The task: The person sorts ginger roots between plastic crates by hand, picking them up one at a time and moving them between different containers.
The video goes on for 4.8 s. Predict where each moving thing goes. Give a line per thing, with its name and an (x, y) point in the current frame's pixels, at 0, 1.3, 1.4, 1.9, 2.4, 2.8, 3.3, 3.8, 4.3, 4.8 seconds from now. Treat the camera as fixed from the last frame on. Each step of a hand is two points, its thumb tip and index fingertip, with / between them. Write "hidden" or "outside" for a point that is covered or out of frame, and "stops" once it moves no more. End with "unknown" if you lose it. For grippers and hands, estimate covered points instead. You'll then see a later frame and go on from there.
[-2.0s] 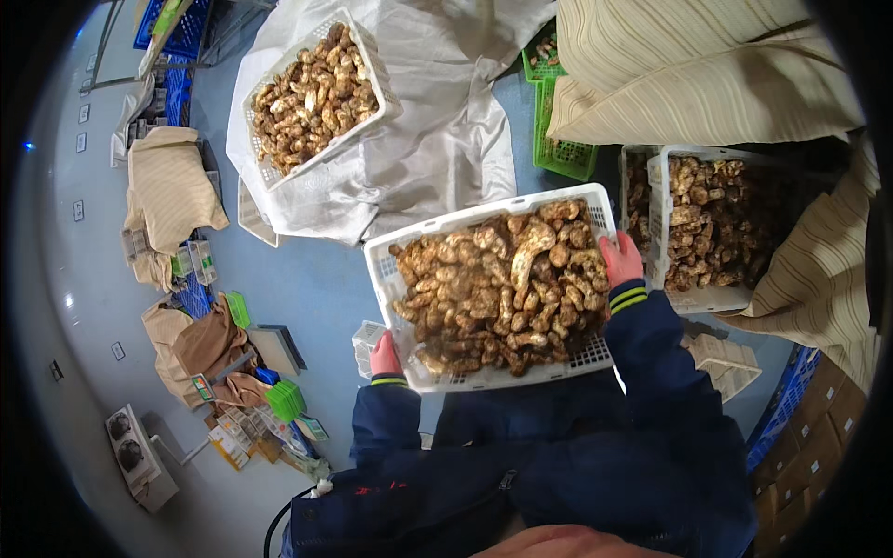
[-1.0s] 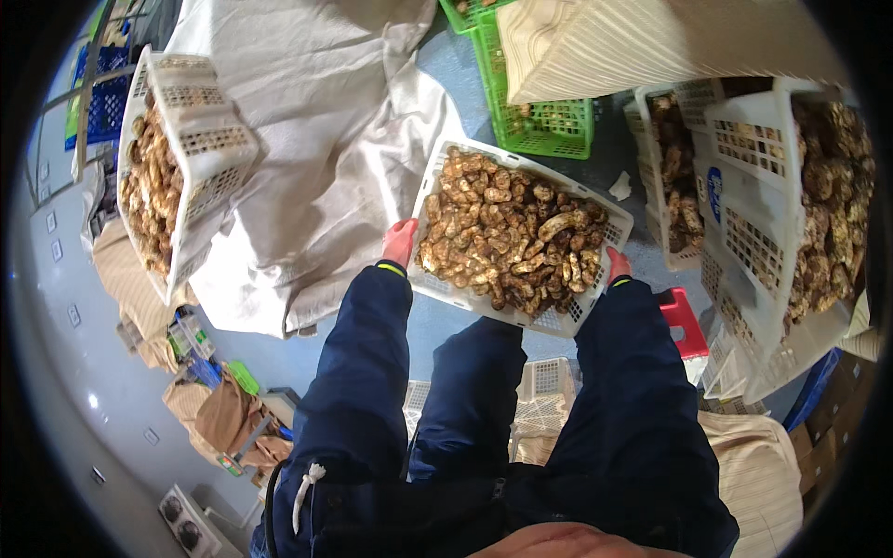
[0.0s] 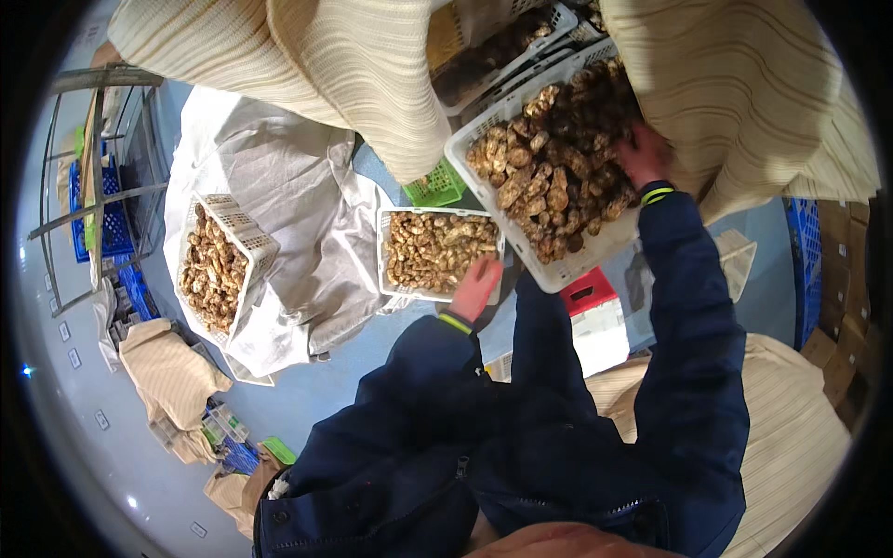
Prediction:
left hand: (493, 267)/(493, 257) (508, 230)/(489, 235) (504, 229)/(492, 234) (501, 289)/(506, 287) (496, 298)/(501, 294) (504, 302)/(508, 301) (499, 308)/(503, 304) stops
right hand: (628, 139)/(636, 123) (536, 101)/(550, 81) (526, 102)/(549, 84) (652, 135)/(653, 121) (663, 160)/(671, 136) (626, 156)/(646, 134) (605, 186)/(614, 159) (598, 160)/(591, 138) (545, 220)/(546, 185) (601, 181)/(607, 159)

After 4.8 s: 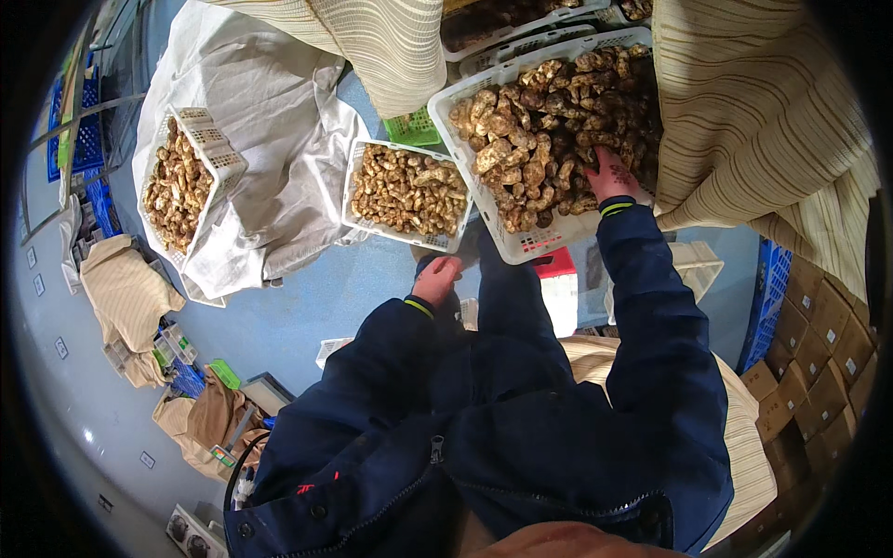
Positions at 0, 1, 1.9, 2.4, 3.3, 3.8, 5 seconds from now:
left hand: (453, 263)/(459, 261) (463, 215)/(477, 197) (513, 215)/(503, 186) (503, 179)/(486, 144) (558, 241)/(555, 222) (531, 230)/(530, 217) (418, 230)/(459, 239)
right hand: (588, 167)/(601, 148) (539, 208)/(547, 176) (569, 189)/(567, 166) (637, 127)/(651, 111) (616, 115)/(644, 105) (617, 125)/(641, 108) (482, 204)/(460, 163)

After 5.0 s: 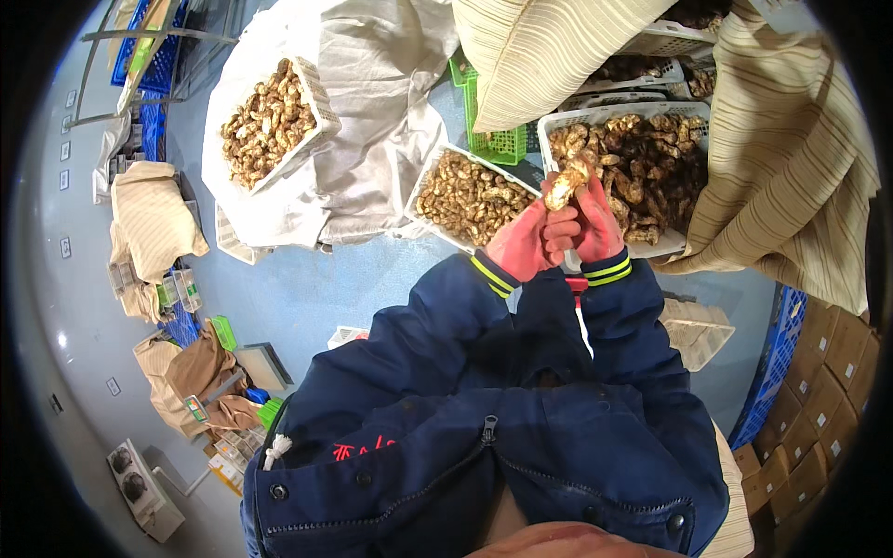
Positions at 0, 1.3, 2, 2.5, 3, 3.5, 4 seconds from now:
knobby pale brown root: (567, 183) (604, 223) (516, 207) (392, 239) (364, 269) (257, 309) (195, 323)
left hand: (542, 199)/(568, 214) (521, 251)/(535, 254) (478, 255)/(496, 253) (390, 270)/(408, 263) (385, 309)/(401, 303) (314, 322)/(325, 313) (241, 343)/(247, 331)
right hand: (592, 192)/(576, 164) (608, 231)/(610, 193) (516, 221)/(509, 180) (383, 244)/(382, 213) (351, 292)/(353, 243) (251, 322)/(255, 292) (189, 330)/(197, 320)

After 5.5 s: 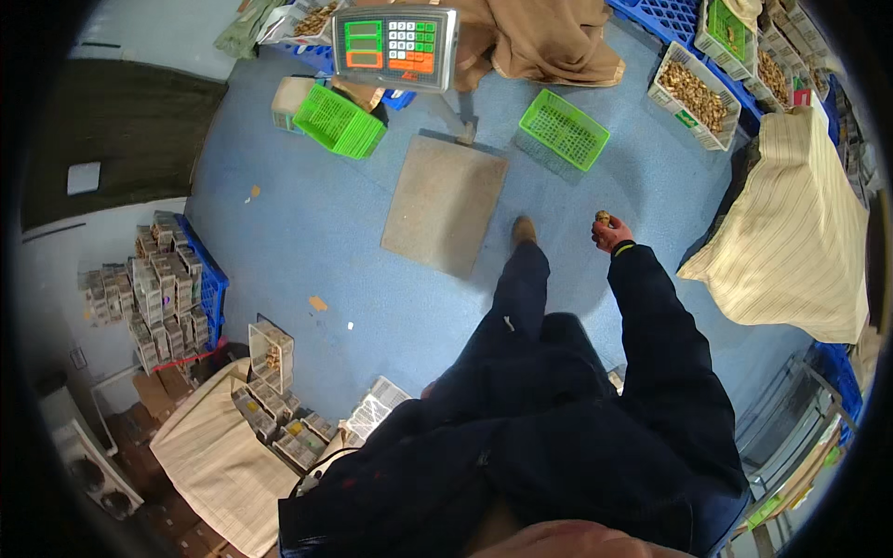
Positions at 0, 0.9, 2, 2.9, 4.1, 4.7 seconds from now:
green plastic basket: (564, 130) (563, 137) (359, 322) (356, 472) (362, 517) (364, 497)
knobby pale brown root: (603, 219) (589, 161) (375, 291) (350, 461) (370, 520) hidden
left hand: (439, 379)/(442, 378) (496, 399)/(493, 398) (537, 440)/(540, 433) (480, 509)/(479, 506) (408, 550)/(409, 545) (387, 545)/(387, 539)
right hand: (593, 225)/(596, 218) (592, 174)/(593, 172) (389, 290)/(380, 287) (334, 454)/(331, 453) (359, 510)/(361, 508) (367, 496)/(370, 494)

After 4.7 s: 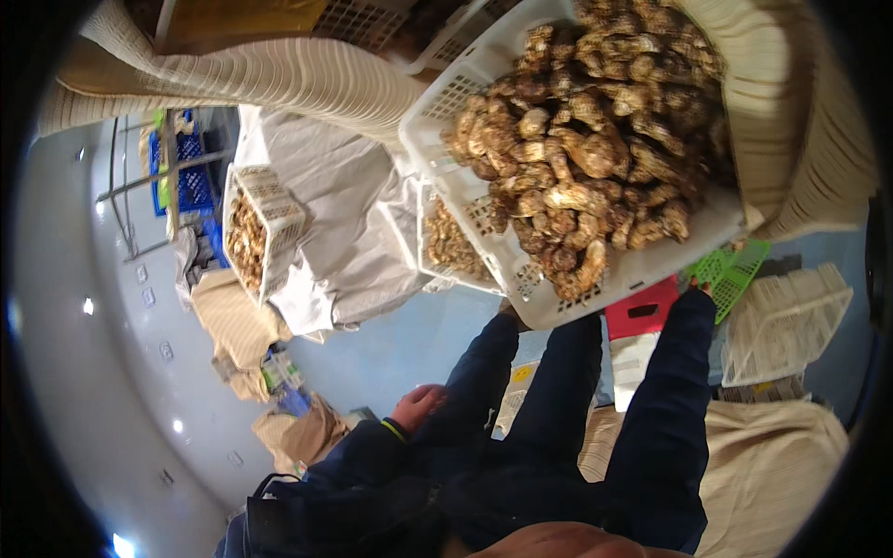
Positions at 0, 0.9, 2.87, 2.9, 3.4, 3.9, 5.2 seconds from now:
white plastic crate of large roots: (586, 146) (602, 140) (445, 243) (443, 248) (398, 198) stops
white plastic crate of large roots: (599, 130) (599, 130) (599, 130) (599, 130) (599, 130) (620, 135) (455, 270)
green plastic basket: (726, 272) hidden hidden hidden hidden hidden (653, 282)
left hand: (435, 389)/(444, 387) (522, 197)/(513, 181) (454, 322)/(454, 317) (451, 324)/(452, 321) (466, 250)/(469, 238) (518, 106)/(502, 108) (437, 357)/(439, 359)
right hand: (704, 281)/(698, 273) (772, 64)/(781, 50) (473, 179)/(482, 164) (473, 182)/(482, 167) (662, 148)/(666, 132) (755, 214)/(757, 204) (486, 141)/(490, 142)

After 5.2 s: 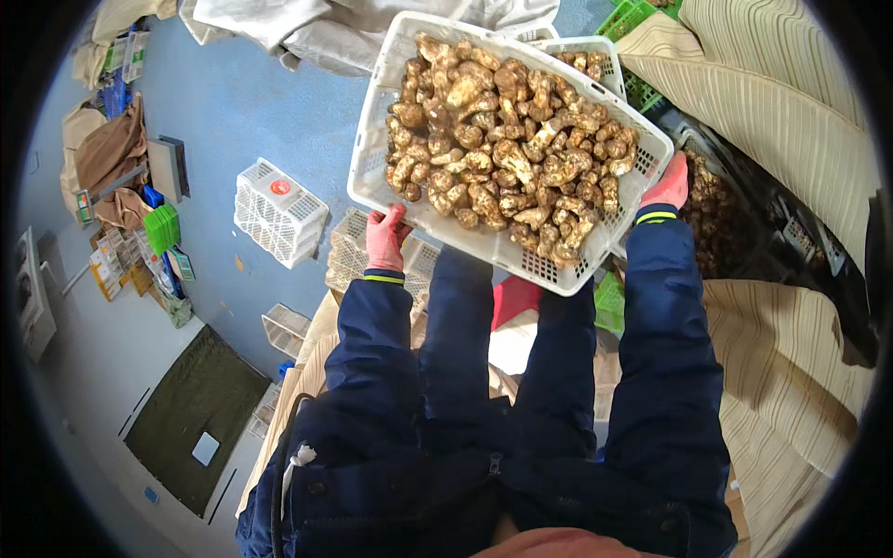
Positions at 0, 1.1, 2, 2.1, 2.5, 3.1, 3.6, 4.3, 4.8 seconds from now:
left hand: (397, 203)/(393, 203) (461, 301)/(475, 297) (441, 299)/(455, 294) (444, 300)/(459, 295) (432, 297)/(447, 293) (431, 288)/(448, 282) (411, 214)/(431, 192) (426, 222)/(439, 213) (421, 224)/(431, 199)
right hand: (681, 155)/(671, 146) (561, 231)/(586, 212) (534, 184)/(524, 156) (535, 174)/(532, 146) (489, 187)/(492, 153) (520, 153)/(517, 138) (475, 240)/(473, 198) (479, 231)/(469, 220) (476, 246)/(475, 208)

